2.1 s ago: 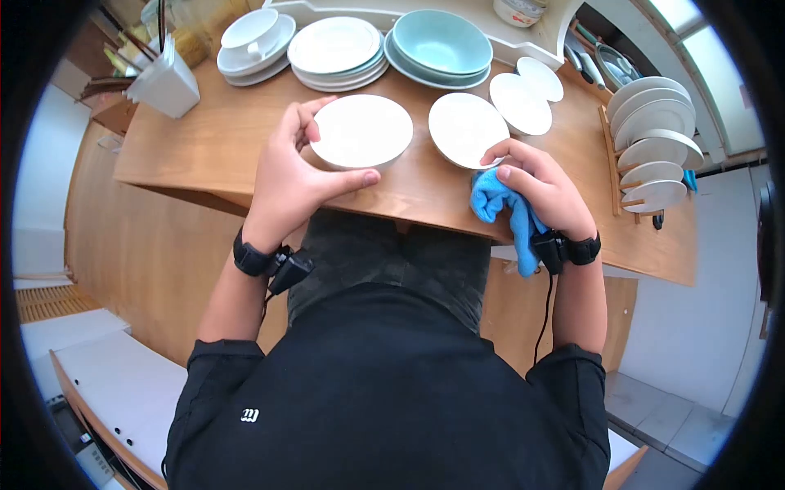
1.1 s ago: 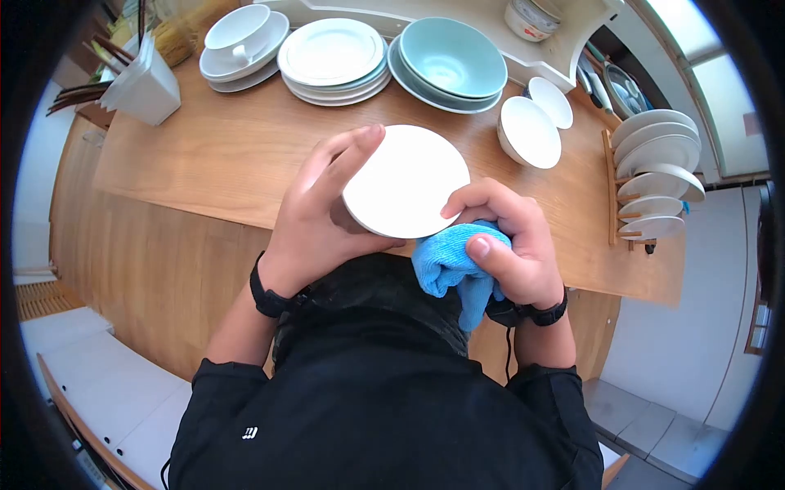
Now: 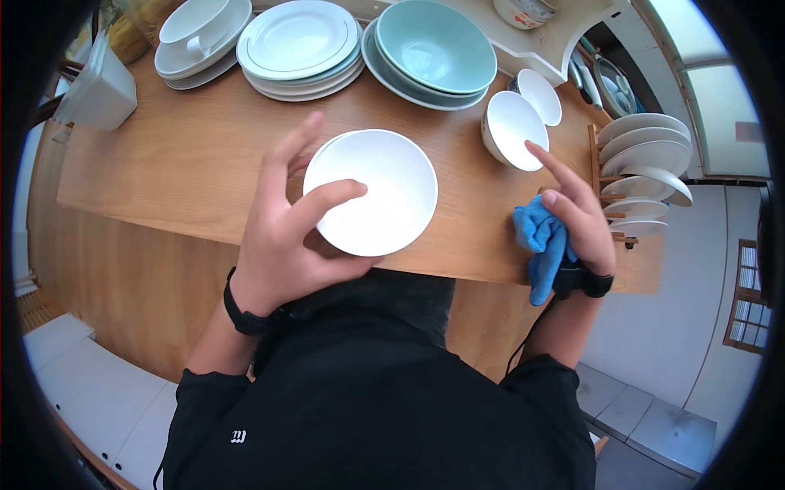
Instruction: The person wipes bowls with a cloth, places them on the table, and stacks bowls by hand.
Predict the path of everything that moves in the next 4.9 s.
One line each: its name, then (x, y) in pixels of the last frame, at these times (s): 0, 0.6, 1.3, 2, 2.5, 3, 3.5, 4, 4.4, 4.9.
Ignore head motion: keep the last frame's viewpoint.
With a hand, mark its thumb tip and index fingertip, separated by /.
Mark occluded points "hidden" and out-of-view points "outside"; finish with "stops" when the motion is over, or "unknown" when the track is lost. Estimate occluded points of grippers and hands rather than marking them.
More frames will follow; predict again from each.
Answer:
blue cloth: (541, 239) (521, 231) (435, 286) (547, 164) (541, 250) (430, 302) (502, 253) (578, 178) (565, 157) (564, 152)
white bowl: (362, 196) (373, 192) (365, 195) (369, 199) (369, 201) (350, 189) (209, 149) (165, 123) stops
white bowl: (373, 192) (377, 187) (366, 191) (374, 192) (369, 194) (353, 184) (205, 142) (160, 119) stops
white bowl with small motif: (514, 130) (506, 138) (376, 195) (379, 186) (372, 187) (358, 179) (201, 134) (153, 116) stops
small white bowl with blue motif: (536, 97) (536, 97) (536, 97) (532, 95) (537, 131) (371, 175) (189, 129) (166, 91) stops
left hand: (375, 253)/(362, 196) (387, 243)/(363, 127) (382, 255)/(354, 135) (378, 255)/(375, 153) (380, 256)/(303, 107) (366, 244)/(330, 126) (225, 182)/(164, 117) (186, 110)/(96, 92) outside outside
right hand: (539, 200)/(526, 152) (545, 191)/(527, 171) (440, 279)/(425, 224) (555, 113)/(536, 111) (579, 195)/(553, 173) (416, 271)/(405, 209) (536, 226)/(460, 150) (591, 165)/(562, 122) (577, 144)/(567, 131) (574, 136)/(564, 116)

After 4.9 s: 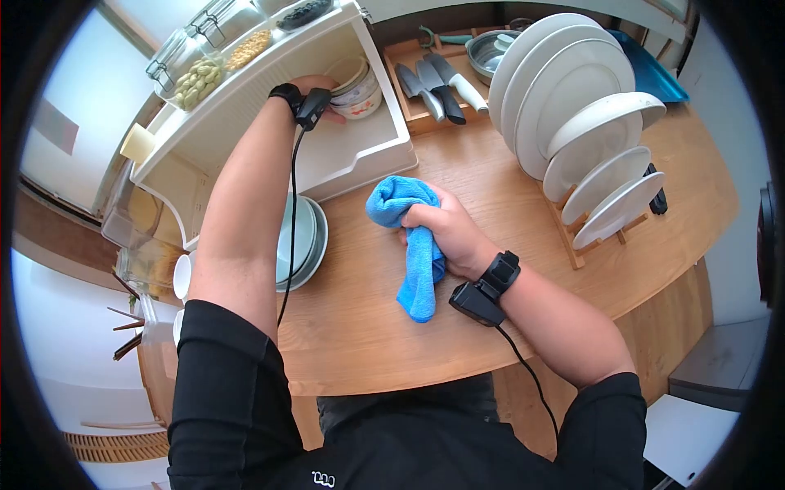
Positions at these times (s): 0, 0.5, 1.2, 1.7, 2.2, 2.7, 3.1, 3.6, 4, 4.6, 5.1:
blue cloth: (413, 235) (412, 237) (410, 277) (413, 357) (407, 352) (404, 343) (404, 338) (404, 307) (320, 237) (131, 265) (157, 245)
green-striped white bowl: (347, 76) (333, 88) (284, 114) (412, 186) (444, 164) (458, 164) (463, 167) (275, 198) (199, 239) (149, 264) (184, 234)
blue floral bowl: (355, 91) (350, 95) (308, 113) (438, 198) (453, 189) (450, 183) (450, 183) (450, 183) (450, 183) hidden hidden
red-patterned bowl stack: (359, 104) (361, 100) (332, 117) (454, 206) (454, 207) (451, 200) (451, 200) (451, 200) (451, 200) hidden hidden
left hand: (341, 82)/(344, 87) (339, 127)/(351, 102) (301, 117)/(308, 118) (422, 187)/(426, 170) (453, 166)/(436, 151) (472, 195)/(474, 140) (474, 187)/(471, 127) (206, 191)/(274, 159) (176, 282)/(193, 204) (166, 328)/(139, 233) (134, 211)/(166, 177)
right hand: (405, 216)/(393, 199) (404, 217)/(392, 199) (396, 264)/(377, 248) (420, 366)/(383, 363) (421, 364)/(385, 360) (412, 356)/(384, 350) (418, 349)/(386, 344) (408, 303)/(373, 280) (309, 217)/(301, 168) (179, 321)/(115, 257) (171, 289)/(147, 197)

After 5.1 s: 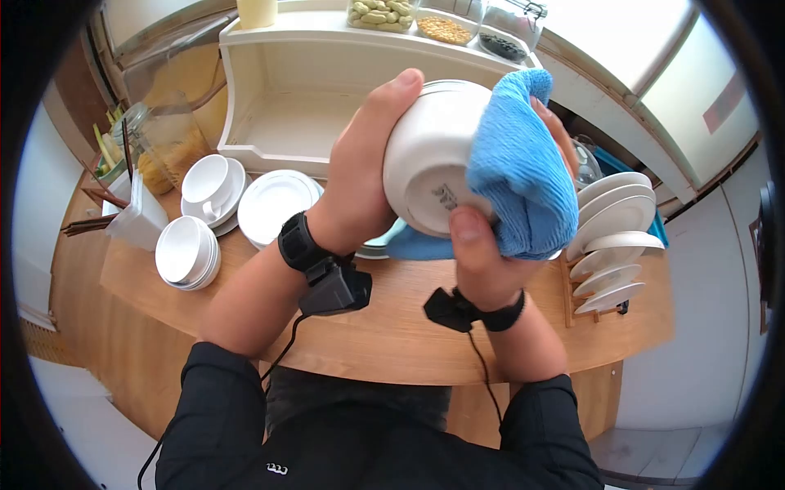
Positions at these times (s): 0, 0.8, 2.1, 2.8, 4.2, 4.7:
blue cloth: (521, 169) (537, 156) (566, 190) (589, 187) (512, 224) (504, 289)
green-striped white bowl: (442, 157) (446, 156) (468, 176) (490, 180) (447, 193) (431, 271)
left hand: (395, 76)/(450, 90) (370, 80)/(462, 99) (367, 108)/(458, 120) (404, 100)/(454, 139) (381, 118)/(464, 150) (449, 339)/(488, 222)
right hand: (465, 209)/(525, 121) (503, 189)/(534, 101) (475, 248)/(560, 160) (545, 240)/(542, 133) (462, 242)/(516, 222) (477, 285)/(531, 258)

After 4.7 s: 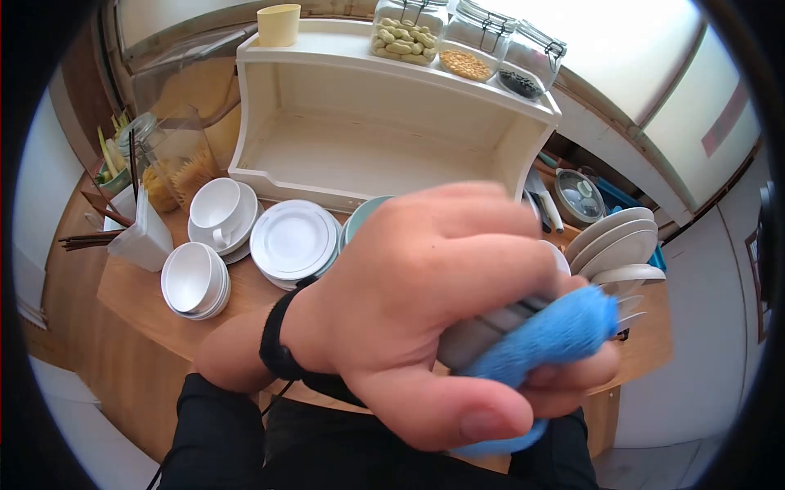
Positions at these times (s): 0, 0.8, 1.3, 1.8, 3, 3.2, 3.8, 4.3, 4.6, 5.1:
blue cloth: (546, 341) (539, 281) (539, 342) (593, 225) (498, 300) (450, 278) (500, 271) (496, 301) (536, 301) (519, 254)
green-striped white bowl: (491, 331) (498, 280) (533, 271) (444, 151) (501, 248) (448, 236) (485, 209) (473, 239) (517, 237) (469, 216)
left hand: (547, 404)/(544, 287) (576, 305)/(492, 280) (500, 155)/(530, 203) (374, 85)/(449, 103) (307, 189)/(547, 132) (442, 114)/(498, 160) (302, 91)/(491, 75) (466, 329)/(496, 152) (487, 313)/(525, 149) (462, 138)/(498, 197)
right hand: (519, 337)/(571, 313) (476, 339)/(527, 327) (478, 326)/(491, 354) (577, 236)/(598, 185) (486, 273)/(485, 253) (449, 265)/(444, 240) (466, 282)/(479, 240) (450, 340)/(438, 289) (463, 362)/(484, 265) (512, 284)/(516, 246)

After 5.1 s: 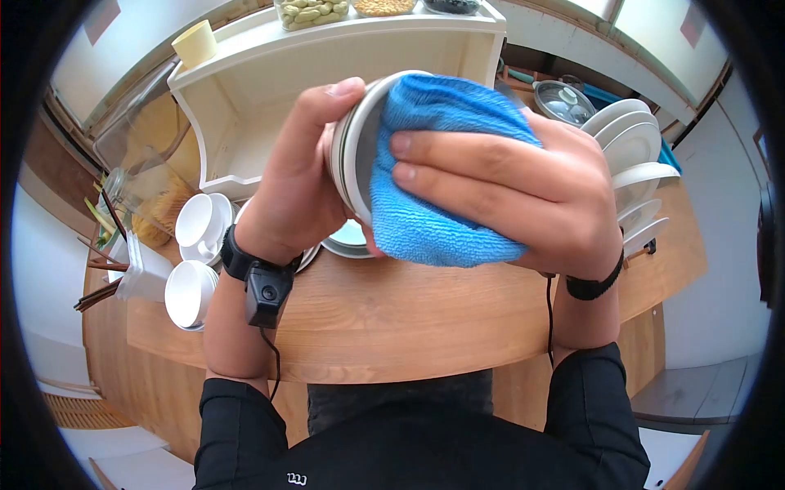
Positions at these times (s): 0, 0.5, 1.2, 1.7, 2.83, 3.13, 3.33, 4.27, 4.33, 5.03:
blue cloth: (444, 171) (493, 288) (454, 142) (458, 184) (476, 294) (487, 347) (540, 431) (554, 477) (536, 481) (523, 482)
green-striped white bowl: (368, 147) (413, 191) (376, 139) (416, 158) (457, 186) (319, 150) (239, 136) (289, 301) (285, 302) (266, 299)
left hand: (330, 71)/(417, 116) (450, 237)/(412, 117) (329, 65)/(397, 76) (376, 92)/(418, 108) (417, 203)/(357, 85) (154, 94)/(205, 13) (44, 176)/(132, 41) (311, 337)/(261, 322) (309, 337)/(260, 324) (291, 329)/(251, 326)
right hand: (453, 211)/(427, 162) (444, 231)/(400, 191) (458, 191)/(430, 151) (439, 181)/(412, 155) (445, 252)/(428, 186) (499, 376)/(470, 374) (564, 467)/outside unknown

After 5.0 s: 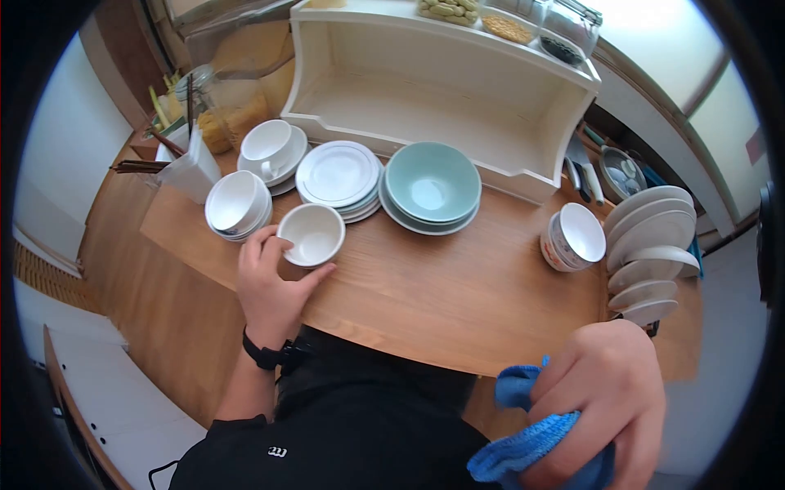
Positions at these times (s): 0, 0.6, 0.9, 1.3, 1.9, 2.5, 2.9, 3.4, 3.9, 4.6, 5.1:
blue cloth: (537, 439) (582, 449) (592, 420) (630, 412) (705, 188) (626, 210) (726, 222) (648, 248) (665, 187) (682, 182) (587, 270)
blue floral bowl: (580, 234) (580, 234) (587, 235) (602, 206) (592, 162) (553, 198) (632, 183) (558, 235) (587, 166) (602, 147) hidden
left hand: (327, 268)/(291, 250) (502, 306)/(516, 244) (587, 272)/(584, 188) (615, 240)/(599, 170) (551, 54)/(593, 114) (561, 74)/(563, 106) (524, 74)/(590, 145) (582, 85)/(600, 178) (588, 48)/(610, 125) (544, 35)/(607, 98) (735, 216)/(592, 238)
right hand: (588, 484)/outside outside outside (660, 461)/(654, 463) (641, 220)/(695, 134) (560, 247)/(618, 194) (647, 241)/(685, 161) (590, 277)/(635, 239) (589, 211)/(647, 118) (650, 201)/(677, 132) (549, 302)/(583, 300)

